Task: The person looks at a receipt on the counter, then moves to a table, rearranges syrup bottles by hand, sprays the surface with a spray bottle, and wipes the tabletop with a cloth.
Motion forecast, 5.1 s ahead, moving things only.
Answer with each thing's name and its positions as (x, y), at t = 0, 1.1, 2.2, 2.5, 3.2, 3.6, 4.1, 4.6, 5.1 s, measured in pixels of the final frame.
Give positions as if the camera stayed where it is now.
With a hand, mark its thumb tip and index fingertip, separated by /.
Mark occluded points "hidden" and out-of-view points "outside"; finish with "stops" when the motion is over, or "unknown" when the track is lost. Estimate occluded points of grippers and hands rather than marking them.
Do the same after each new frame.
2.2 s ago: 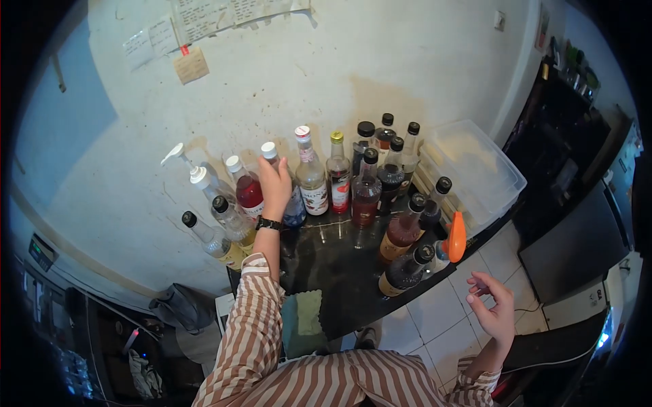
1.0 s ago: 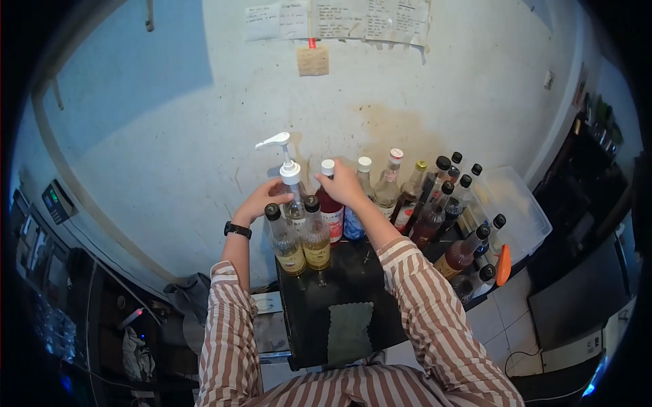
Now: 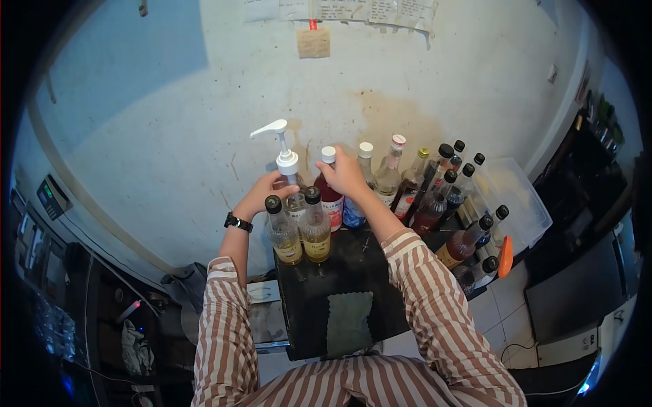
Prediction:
clear bottle with white pump: (293, 196) (295, 196) (294, 194) (293, 194) (293, 196) (293, 196) (284, 192) (297, 194) (280, 187)
left hand: (297, 188)/(296, 175) (297, 187)/(296, 172) (298, 189)/(296, 173) (290, 185)/(291, 172) (289, 225)/(283, 211) (295, 229)/(284, 210) (288, 241)/(280, 219) (295, 240)/(290, 220) (297, 237)/(293, 221)
right hand: (318, 164)/(330, 155) (317, 164)/(333, 155) (318, 167)/(331, 158) (323, 166)/(338, 150) (305, 210)/(313, 196) (309, 209)/(316, 186) (286, 178)/(294, 161) (287, 175)/(290, 163) (290, 165)/(300, 146)

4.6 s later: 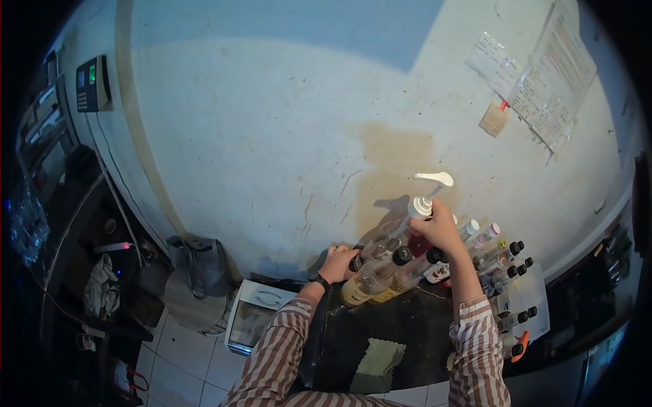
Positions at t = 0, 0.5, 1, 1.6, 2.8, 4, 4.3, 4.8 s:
pale yellow syrup bottle with black cap: (369, 280) (369, 280) (369, 280) (369, 280) (360, 266) (383, 273) stops
yellow syrup bottle with black cap: (399, 280) (399, 280) (399, 280) (399, 280) (405, 280) (438, 294) stops
clear bottle with white pump: (392, 235) (401, 231) (411, 233) stops
red syrup bottle with white cap: (420, 244) (420, 244) (421, 241) (421, 243) (444, 247) stops
dark syrup bottle with yellow label: (508, 355) (508, 355) (508, 355) (508, 355) (508, 355) (508, 355) (516, 356) (502, 330)
left hand: (357, 273)/(359, 252) (360, 271)/(360, 254) (352, 267)/(353, 256) (351, 262)/(354, 253) (359, 294)/(351, 269) (417, 316)/(414, 299) (510, 360)/(519, 342) (498, 314)/(503, 295)
right hand: (412, 221)/(417, 210) (427, 217)/(437, 200) (434, 228)/(449, 220) (433, 228)/(449, 212) (414, 262)/(423, 254) (534, 334)/(542, 321) (541, 347)/(536, 352) (547, 318)/(549, 315)

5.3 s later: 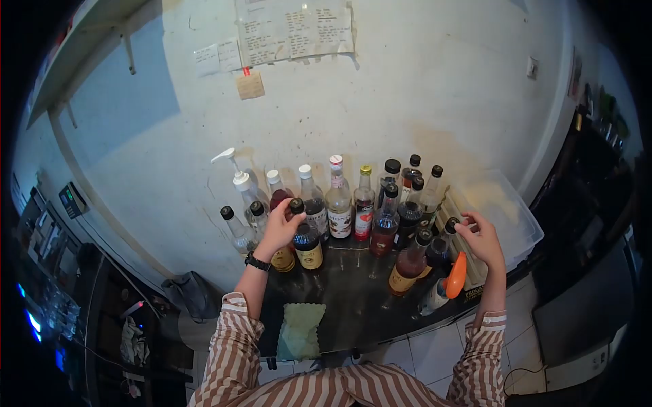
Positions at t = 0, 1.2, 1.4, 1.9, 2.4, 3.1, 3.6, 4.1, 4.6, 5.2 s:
gold-capped bottle with red label: (364, 207) (364, 207) (364, 207) (364, 207) (364, 207) (364, 207) (364, 207) (364, 207) (364, 207) (365, 192)
reddish syrup bottle with dark red label: (384, 224) (384, 224) (384, 224) (384, 224) (384, 224) (384, 224) (384, 224) (388, 222) (425, 240) (425, 226)
amber syrup bottle with yellow label: (409, 266) (409, 266) (409, 266) (409, 266) (409, 266) (409, 266) (409, 266) (418, 263) (441, 259) (444, 248)
dark syrup bottle with yellow label: (306, 239) (271, 228) (271, 228) (271, 228) (277, 237) (291, 235) (298, 231) stops
dark syrup bottle with yellow label: (440, 247) (432, 140) (370, 180) (338, 250) (337, 235) (324, 232) stops
left hand: (305, 215)/(301, 202) (335, 222)/(317, 185) (382, 226)/(349, 188) (322, 284)/(342, 254) (287, 223)/(283, 194) (290, 218)/(288, 194) (312, 239)/(310, 224) (398, 214)/(388, 204) (436, 236)/(430, 225) (379, 194)/(362, 183)
right hand: (457, 228)/(462, 217) (438, 56)/(464, 67) (367, 99)/(401, 103) (327, 205)/(344, 193) (330, 207)/(340, 203) (312, 204)/(323, 197) (388, 237)/(403, 216) (431, 249)/(437, 235) (457, 251)/(456, 236) (396, 179)/(403, 160)

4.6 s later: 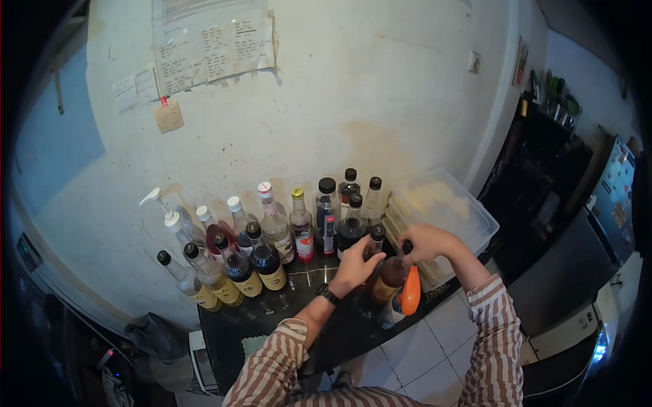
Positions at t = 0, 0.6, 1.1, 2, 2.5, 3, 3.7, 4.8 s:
gold-capped bottle with red label: (302, 228) (299, 216) (294, 251) (369, 277) stops
clear bottle with wide black cap: (326, 217) (325, 217) (321, 240) (377, 311) stops
spray bottle with orange head: (403, 299) (403, 299) (403, 299) (403, 299) (413, 295) (371, 377) (350, 370) (394, 376)
green cloth: (255, 347) (255, 347) (255, 347) (255, 347) (255, 347) (260, 351) (306, 300) (319, 245)
left hand: (382, 253)/(374, 243) (314, 218)/(295, 208) (300, 240)/(291, 231) (377, 273)/(373, 256) (337, 304)/(325, 275) (270, 371)/(261, 352) (320, 306)/(303, 288) (332, 255)/(329, 241)
right hand: (407, 266)/(404, 249) (330, 201)/(336, 178) (319, 226)/(323, 198) (387, 320)/(390, 276) (401, 311)/(414, 276) (354, 375)/(361, 356) (333, 370)/(343, 353) (382, 380)/(387, 361)

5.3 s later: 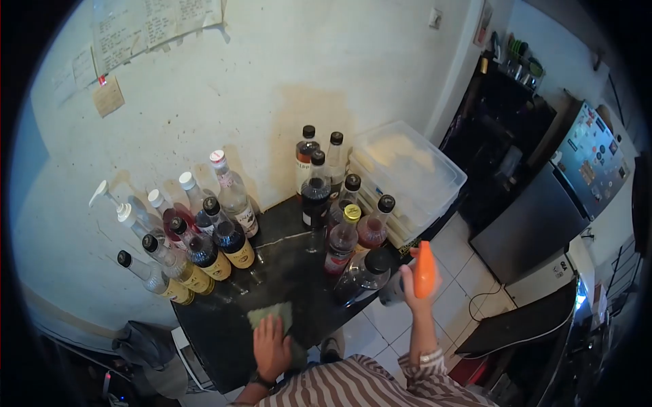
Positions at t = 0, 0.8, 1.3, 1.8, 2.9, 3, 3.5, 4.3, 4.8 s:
gold-capped bottle with red label: (342, 242) (342, 242) (342, 250) (296, 220) (259, 190) (259, 190) (261, 191) (279, 167) (279, 167)
clear bottle with wide black cap: (362, 278) (364, 275) (298, 293) (249, 283) (248, 280) (250, 278) (264, 257) (293, 192) (289, 178)
spray bottle with orange head: (414, 278) (395, 260) stops
green cloth: (273, 328) (261, 350) stops
left hand: (289, 339)/(278, 319) (384, 281)/(376, 250) (305, 299)/(281, 277) (251, 276)/(224, 260) (251, 281)/(226, 265) (253, 279)/(229, 264) (269, 246)/(248, 228) (293, 174)/(290, 153) (285, 155)/(285, 137)
right hand: (402, 267)/(417, 248) (422, 274)/(448, 238) (343, 230)/(340, 215) (294, 189)/(296, 180) (250, 169)/(247, 160) (250, 169)/(247, 160) (246, 169)/(243, 152) (414, 191)/(400, 156) (425, 207)/(414, 177)

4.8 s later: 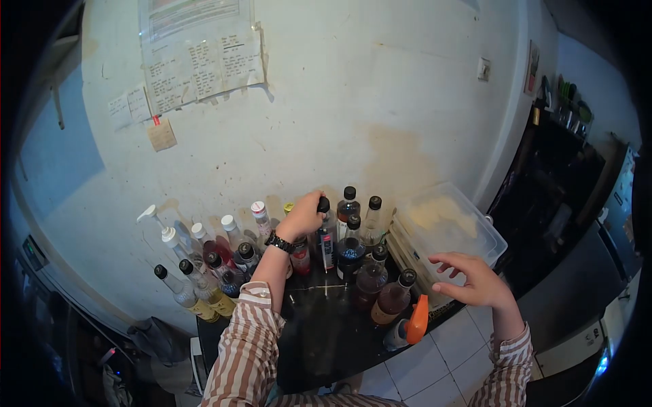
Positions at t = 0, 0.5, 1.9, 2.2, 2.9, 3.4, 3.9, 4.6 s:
dark syrup bottle with black label: (350, 250) (350, 250) (350, 250) (350, 250) (350, 250) (350, 250) (355, 256) (347, 345)
reddish syrup bottle with dark red label: (371, 277) (371, 277) (299, 282) (293, 280) (253, 364) (275, 323) (317, 307) (294, 356)
amber syrup bottle with yellow label: (392, 299) (392, 299) (335, 284) (317, 268) (287, 273) (288, 268) stops
left hand: (323, 215)/(324, 196) (320, 210)/(320, 193) (302, 262)/(295, 245) (294, 262)/(287, 245) (238, 362)/(227, 340) (266, 319)/(259, 297) (319, 302)/(316, 285) (297, 359)/(292, 340)
right hand: (437, 290)/(433, 258) (453, 299)/(451, 271) (343, 265)/(341, 250) (321, 251)/(316, 237) (285, 256)/(277, 241) (288, 243)/(286, 219) (360, 241)/(357, 229) (353, 341)/(351, 324)

